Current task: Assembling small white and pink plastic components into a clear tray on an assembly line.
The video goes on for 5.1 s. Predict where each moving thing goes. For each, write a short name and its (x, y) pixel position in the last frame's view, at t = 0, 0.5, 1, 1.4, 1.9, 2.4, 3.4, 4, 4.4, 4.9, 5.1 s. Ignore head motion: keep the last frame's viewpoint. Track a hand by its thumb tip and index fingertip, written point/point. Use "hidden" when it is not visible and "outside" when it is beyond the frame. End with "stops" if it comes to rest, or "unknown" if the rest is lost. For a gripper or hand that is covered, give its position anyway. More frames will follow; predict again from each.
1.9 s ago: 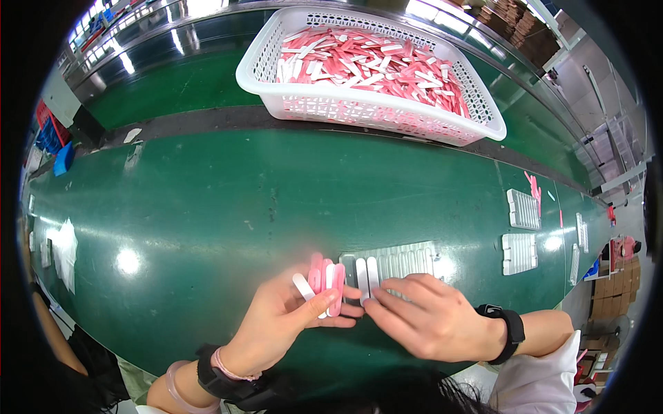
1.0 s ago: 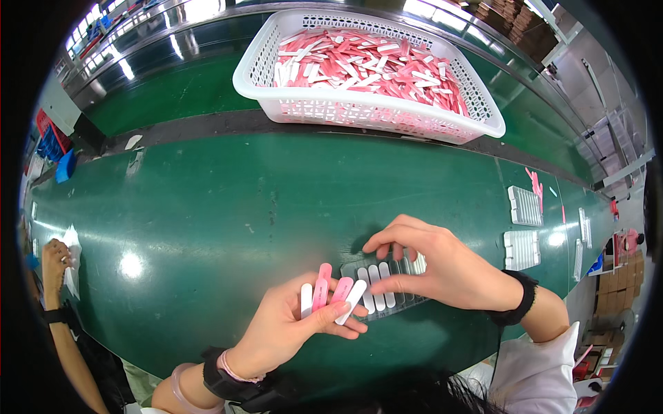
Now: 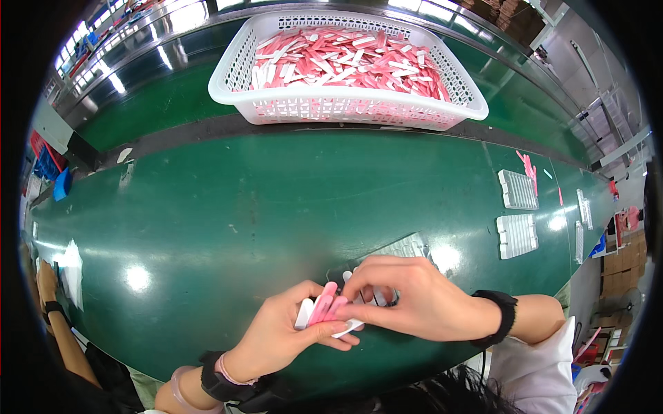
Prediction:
bunch of pink and white plastic strips: (324, 308) (323, 301) (337, 310) (334, 303) (335, 309) (336, 309) (329, 290) (331, 293) (340, 309) (326, 309) (328, 309)
left hand: (340, 320)/(340, 301) (327, 298)/(343, 285) (345, 326)/(356, 307) (338, 319)/(350, 302) (340, 321)/(350, 313) (346, 326)/(360, 312) (326, 300)/(348, 288) (329, 307)/(344, 293) (338, 318)/(348, 308) (328, 312)/(340, 301) (331, 312)/(344, 300)
right hand: (350, 308)/(351, 283) (421, 310)/(409, 297) (375, 290)/(379, 283) (437, 300)/(424, 287) (374, 329)/(362, 305) (375, 315)/(359, 299) (428, 289)/(421, 281) (433, 307)/(422, 299) (383, 312)/(366, 282) (424, 241)/(427, 224) (424, 263)/(421, 224)

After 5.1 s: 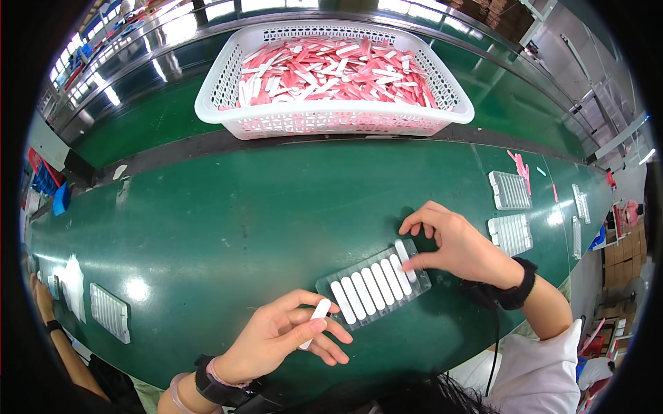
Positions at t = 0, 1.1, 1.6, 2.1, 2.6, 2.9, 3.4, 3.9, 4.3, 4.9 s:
clear plastic slotted tray: (110, 313) (103, 303) (315, 209) (362, 284) stops
bunch of pink and white plastic strips: (317, 318) hidden (302, 296) (302, 294) (287, 271) (308, 294) (301, 279) hidden hidden hidden
left hand: (320, 320)/(333, 309) (347, 373)/(355, 380) (302, 307)/(316, 302) (306, 300)/(317, 291) (282, 277)/(298, 262) (306, 297)/(317, 286) (293, 287)/(311, 279) (298, 293)/(330, 304) (291, 287)/(324, 301) (286, 66)/(312, 41)
right hand: (413, 270)/(409, 231) (124, 325)/(109, 307) (364, 237)/(320, 222) (320, 301)/(316, 277) (362, 306)/(339, 285) (328, 288)/(327, 262) (370, 317)/(345, 298) (361, 263)/(369, 258) (367, 282)/(347, 218) (360, 304)/(320, 254)

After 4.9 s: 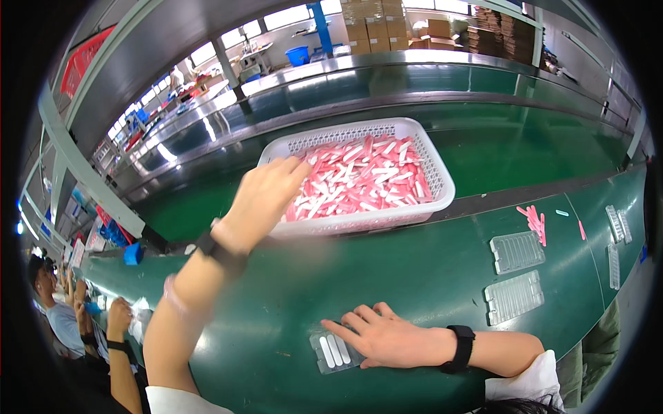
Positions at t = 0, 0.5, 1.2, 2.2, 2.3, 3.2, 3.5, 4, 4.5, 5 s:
bunch of pink and white plastic strips: hidden hidden (308, 154) (324, 355) (322, 346) (322, 345) (316, 338) (323, 348) stops
left hand: (294, 191)/(307, 171) (355, 210)/(364, 196) (311, 156)/(314, 157) (327, 355)/(342, 354) (323, 349)/(334, 346) (325, 354)/(327, 351) (320, 343)/(323, 344) (326, 352)/(334, 352) (323, 349)/(331, 344) (324, 349)/(336, 345)
right hand: (365, 360)/(327, 320) (359, 361)/(325, 321) (363, 361)/(329, 322) (351, 300)/(347, 295) (349, 312)/(350, 311) (343, 335)/(333, 328) (354, 325)/(355, 312) (333, 330)/(333, 322) (381, 364)/(364, 358) (385, 350)/(370, 338)

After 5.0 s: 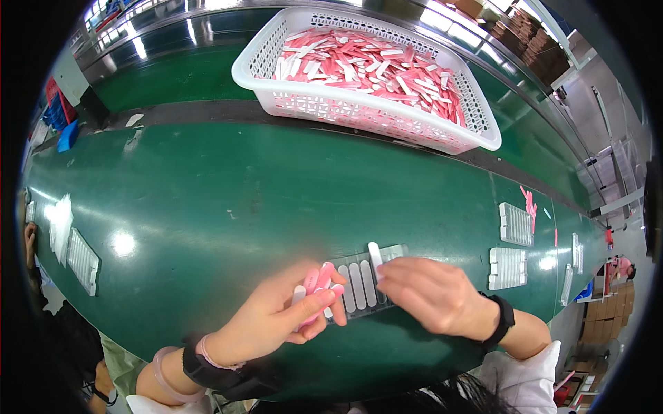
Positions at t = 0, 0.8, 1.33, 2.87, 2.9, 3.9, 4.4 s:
clear plastic slotted tray: (83, 261) (83, 261) (83, 261) (83, 261) (83, 261) (104, 257) (371, 245)
bunch of pink and white plastic strips: (318, 289) (329, 295) (327, 291) (346, 334) (350, 338) (352, 354) (328, 285)
left hand: (330, 291)/(342, 285) (335, 307)/(344, 300) (336, 299)/(342, 297) (355, 347)/(378, 327) (356, 351)/(382, 327) (358, 369)/(361, 370) (333, 294)/(348, 282)
right hand: (400, 299)/(389, 280) (383, 298)/(373, 286) (393, 283)/(388, 244) (414, 306)/(399, 235) (416, 307)/(400, 233) (147, 277)/(122, 258) (404, 275)/(381, 229)

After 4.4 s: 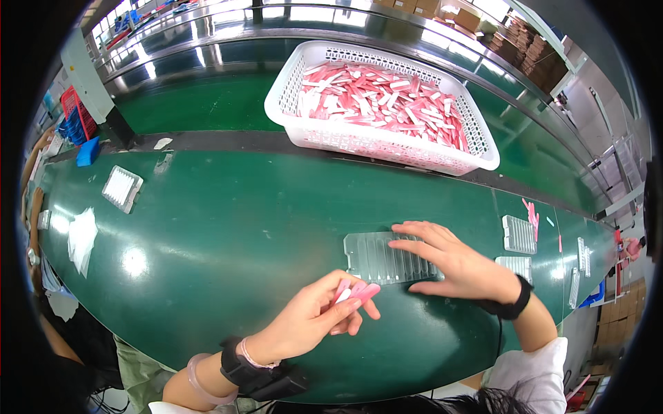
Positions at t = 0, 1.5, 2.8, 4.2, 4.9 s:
bunch of pink and white plastic strips: (354, 293) (335, 278) (337, 273) (347, 290) (345, 294)
left hand: (359, 301)/(371, 290) (347, 285)/(356, 285) (345, 279)/(353, 268) (350, 286)/(365, 273) (351, 289)/(371, 286)
right hand: (418, 284)/(397, 245) (367, 275)/(360, 265) (378, 245)/(373, 220) (396, 292)/(394, 277) (418, 295)/(408, 276)

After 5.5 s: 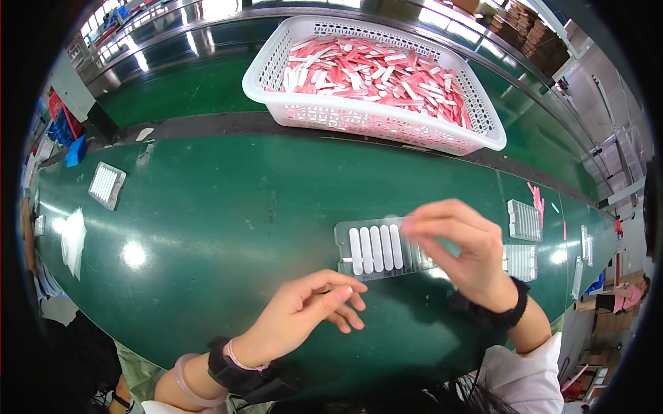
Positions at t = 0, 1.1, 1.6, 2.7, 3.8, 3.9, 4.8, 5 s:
bunch of pink and white plastic strips: hidden hidden (336, 70) (366, 280) (356, 304) (356, 313) (372, 311) (375, 219)
single white and pink plastic strip: hidden hidden hidden (403, 221) (386, 196) stops
left hand: (345, 292)/(363, 293) (329, 115)/(323, 91) (339, 79)/(331, 85) (375, 295)/(380, 270) (362, 298)/(376, 282) (363, 311)/(379, 291) (363, 318)/(376, 312) (371, 217)/(381, 209)
right hand: (418, 236)/(412, 225) (396, 273)/(396, 213) (397, 269)/(393, 218) (430, 255)/(423, 241) (443, 281)/(438, 251) (436, 267)/(429, 199) (298, 222)/(283, 165) (423, 230)/(422, 180)

